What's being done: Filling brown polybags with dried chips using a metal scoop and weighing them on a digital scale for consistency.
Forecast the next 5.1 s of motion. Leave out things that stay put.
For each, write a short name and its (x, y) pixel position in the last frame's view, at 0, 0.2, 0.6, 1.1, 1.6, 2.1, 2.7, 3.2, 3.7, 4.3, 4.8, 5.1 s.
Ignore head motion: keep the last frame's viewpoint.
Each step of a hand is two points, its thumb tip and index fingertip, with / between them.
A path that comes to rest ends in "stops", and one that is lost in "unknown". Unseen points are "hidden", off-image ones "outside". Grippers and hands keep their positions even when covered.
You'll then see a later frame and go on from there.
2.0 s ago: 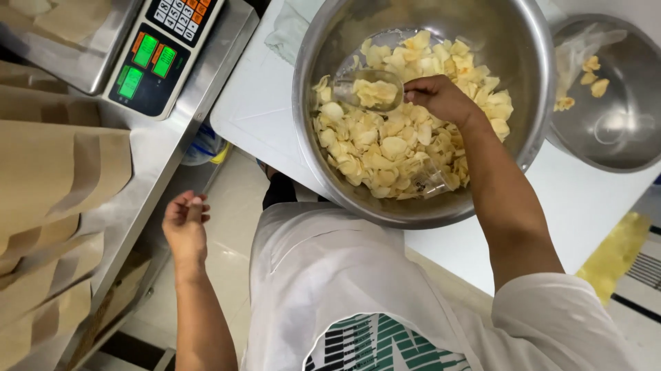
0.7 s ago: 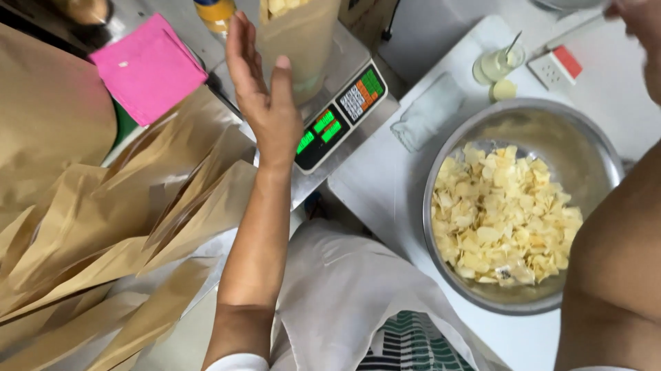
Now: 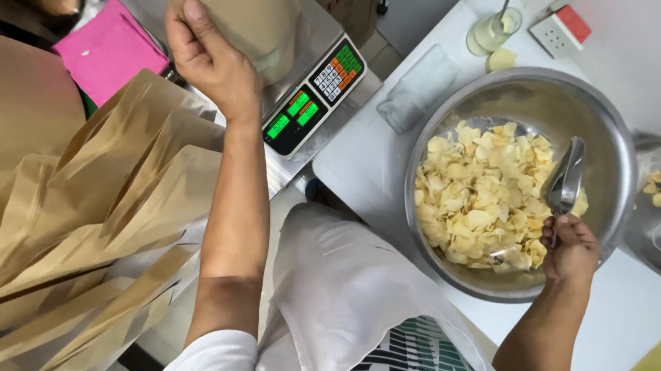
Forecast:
metal scoop: (565, 180) (581, 181) (540, 124) (364, 149) (332, 211) (327, 236) (349, 243) (402, 235) (594, 236) (536, 232) (472, 351) (450, 331)
brown paper pouch: (248, 31) (239, 27) (344, 144) (338, 320) outside outside outside hidden hidden hidden hidden hidden
brown paper pouch: hidden hidden (94, 353) (94, 353) (94, 353) (94, 353) (94, 353) outside outside (403, 339) (396, 290) (392, 257)
clear plastic cup: (506, 258) (506, 258) (506, 258) (506, 258) (506, 258) (506, 258) (506, 258) (506, 258) (506, 258) (501, 245) (461, 279) (444, 268)
left hand: (187, 9)/(208, 12) (201, 35)/(210, 7) (293, 220)/(305, 210) outside/(287, 366) outside outside outside outside outside (397, 303)/(399, 295) (439, 266)/(449, 263) (437, 232)/(445, 226)
right hand: (559, 219)/(558, 223) (577, 221)/(576, 219) (540, 173)/(534, 171) (386, 189)/(387, 183) (354, 232)/(356, 241) (347, 260)/(349, 268) (363, 269)/(364, 282) (407, 260)/(409, 264) (549, 241)/(553, 248) (521, 264)/(526, 273) (495, 364)/(495, 348) (473, 344)/(474, 328)

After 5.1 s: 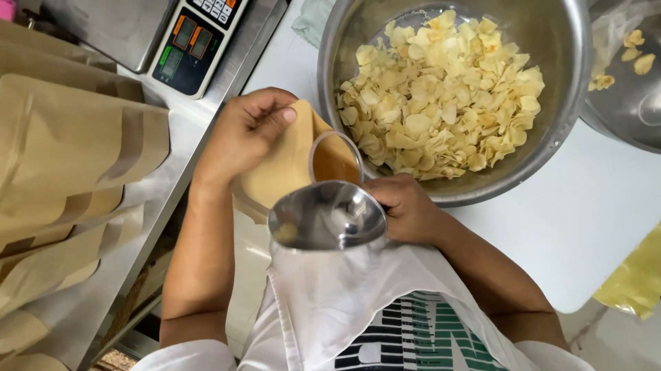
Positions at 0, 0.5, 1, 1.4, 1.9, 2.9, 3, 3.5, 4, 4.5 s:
metal scoop: (326, 216) (486, 58) (480, 18) (443, 61) (419, 87) outside (543, 84) (465, 174) (450, 140) (407, 130)
brown paper pouch: (289, 165) (237, 140) (243, 134) (252, 122) (278, 65) (387, 13) (380, 25) (380, 29) outside outside
clear plastic cup: (336, 162) (250, 119) (250, 113) (258, 108) (296, 41) outside outside outside outside outside
left hand: (293, 112)/(303, 104) (183, 109)/(180, 102) (191, 119)/(186, 116) (200, 107)/(193, 104) (231, 68)/(227, 61) outside outside outside outside outside
right hand: (349, 224)/(356, 210) (516, 82)/(514, 87) (520, 37)/(515, 25) (475, 70)/(457, 66) (450, 92)/(447, 96) outside (622, 107)/(602, 103) (491, 162)/(491, 169) (465, 163)/(463, 165) (408, 139)/(407, 131)

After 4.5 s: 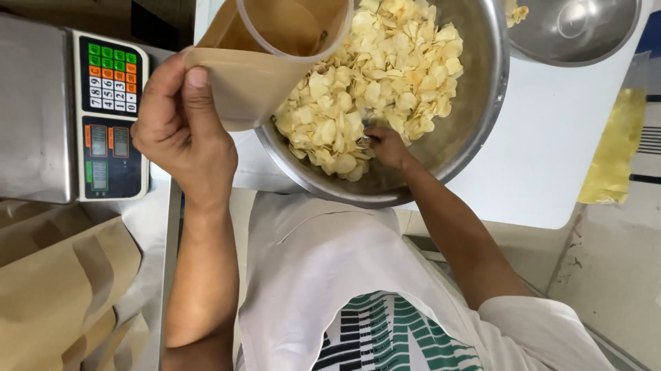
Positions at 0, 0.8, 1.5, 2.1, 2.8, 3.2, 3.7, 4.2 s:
metal scoop: (364, 132) (501, 58) (448, 115) (383, 152) (417, 111) (471, 54) (505, 9) (413, 133)
brown paper pouch: (258, 67) (337, 59) (310, 81) (302, 94) (291, 77) (345, 98) (320, 102) (231, 96)
clear plastic cup: (294, 19) (378, 27) (343, 36) (339, 60) (327, 32) (394, 77) (355, 64) (245, 42)
left hand: (194, 75)/(186, 55) (287, 60)/(291, 42) (255, 89)/(254, 71) (242, 102)/(242, 89) (230, 83)/(232, 68) (294, 97)/(302, 84) (257, 108)/(264, 94) (152, 112)/(144, 104)
right hand: (368, 140)/(364, 131) (564, 103)/(560, 77) (498, 136)/(486, 124) (394, 158)/(383, 153) (458, 131)/(448, 117) (564, 54)/(554, 47) (629, 45)/(602, 9) (438, 157)/(435, 156)

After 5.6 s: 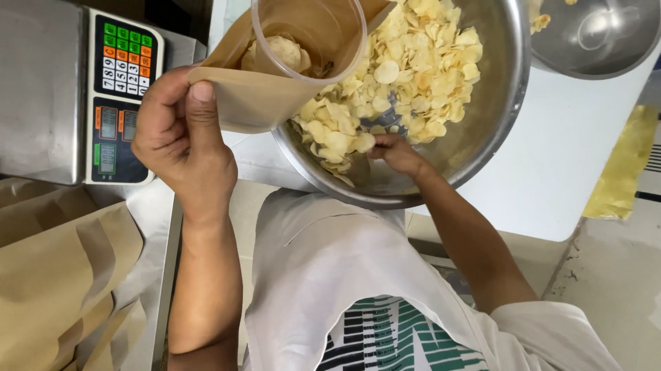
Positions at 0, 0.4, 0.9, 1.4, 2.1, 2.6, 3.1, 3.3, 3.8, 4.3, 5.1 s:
metal scoop: (339, 142) (467, 101) (504, 51) outside outside outside outside outside (498, 63) (443, 84) (346, 148)
brown paper pouch: (274, 77) (306, 60) (389, 72) (391, 63) (286, 102) (277, 79) (306, 62) (301, 68) (215, 62) (205, 69) (246, 66)
clear plastic cup: (309, 33) (351, 19) (463, 72) (444, 66) (335, 90) (337, 11) outside outside hidden hidden (452, 128)
left hand: (200, 86)/(201, 75) (242, 67)/(245, 54) (361, 87)/(372, 75) (342, 86)/(351, 72) (209, 127)/(215, 112) (151, 124)/(160, 116) (177, 108)/(187, 101) (175, 108)/(183, 101) (173, 110)/(165, 108) (201, 141)/(200, 148) (192, 121)/(198, 119)
right hand: (369, 154)/(359, 147) (529, 128)/(517, 105) (636, 58)/(611, 47) outside (367, 52)/(387, 72) (370, 6)/(386, 31) outside/(372, 20) outside/(385, 13) (469, 99)/(469, 106) (457, 113)/(468, 100) (372, 158)/(369, 164)

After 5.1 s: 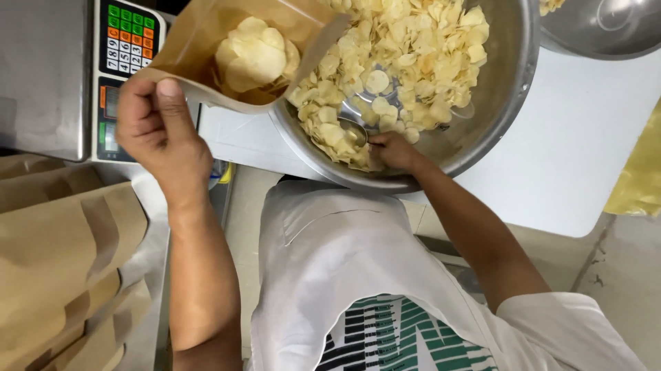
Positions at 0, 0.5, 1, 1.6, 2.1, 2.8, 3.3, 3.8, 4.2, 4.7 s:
metal scoop: (346, 136) (434, 89) outside (408, 107) (378, 111) (340, 129) (352, 102) (322, 23) outside outside
brown paper pouch: (246, 54) (270, 45) (288, 46) (145, 22) outside outside outside stops
left hand: (163, 82)/(173, 84) (163, 36)/(175, 25) (199, 41)/(211, 29) (34, 55)/(18, 49) outside outside unknown
right hand: (372, 147)/(369, 153) (479, 115)/(467, 97) outside (433, 132)/(432, 129) (403, 131)/(403, 121) (359, 145)/(359, 147) (384, 118)/(386, 117) (370, 44)/(369, 34) outside unknown

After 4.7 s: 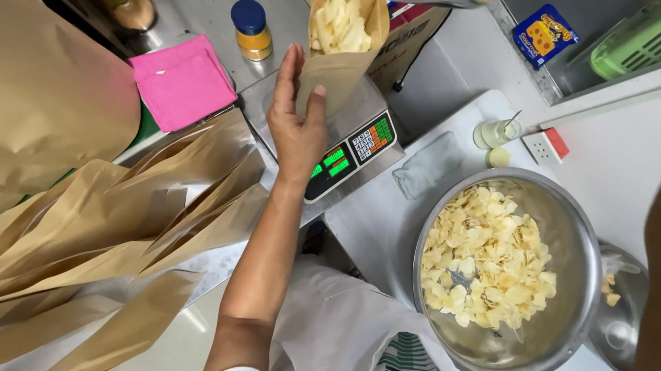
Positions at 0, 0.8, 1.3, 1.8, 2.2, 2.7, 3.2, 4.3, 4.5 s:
metal scoop: (521, 164) (544, 271) (580, 261) (574, 285) (566, 321) (596, 327) (564, 315) (406, 259) (387, 268)
brown paper pouch: (341, 52) (332, 105) (406, 134) (522, 299) (568, 336) (572, 339) (536, 334) outside outside
left hand: (317, 91)/(291, 48) (306, 76)/(290, 55) (373, 134)/(372, 110) (497, 273)/(501, 262) (540, 317)/(568, 320) (538, 326)/(548, 317) (500, 321)/(504, 305) outside outside

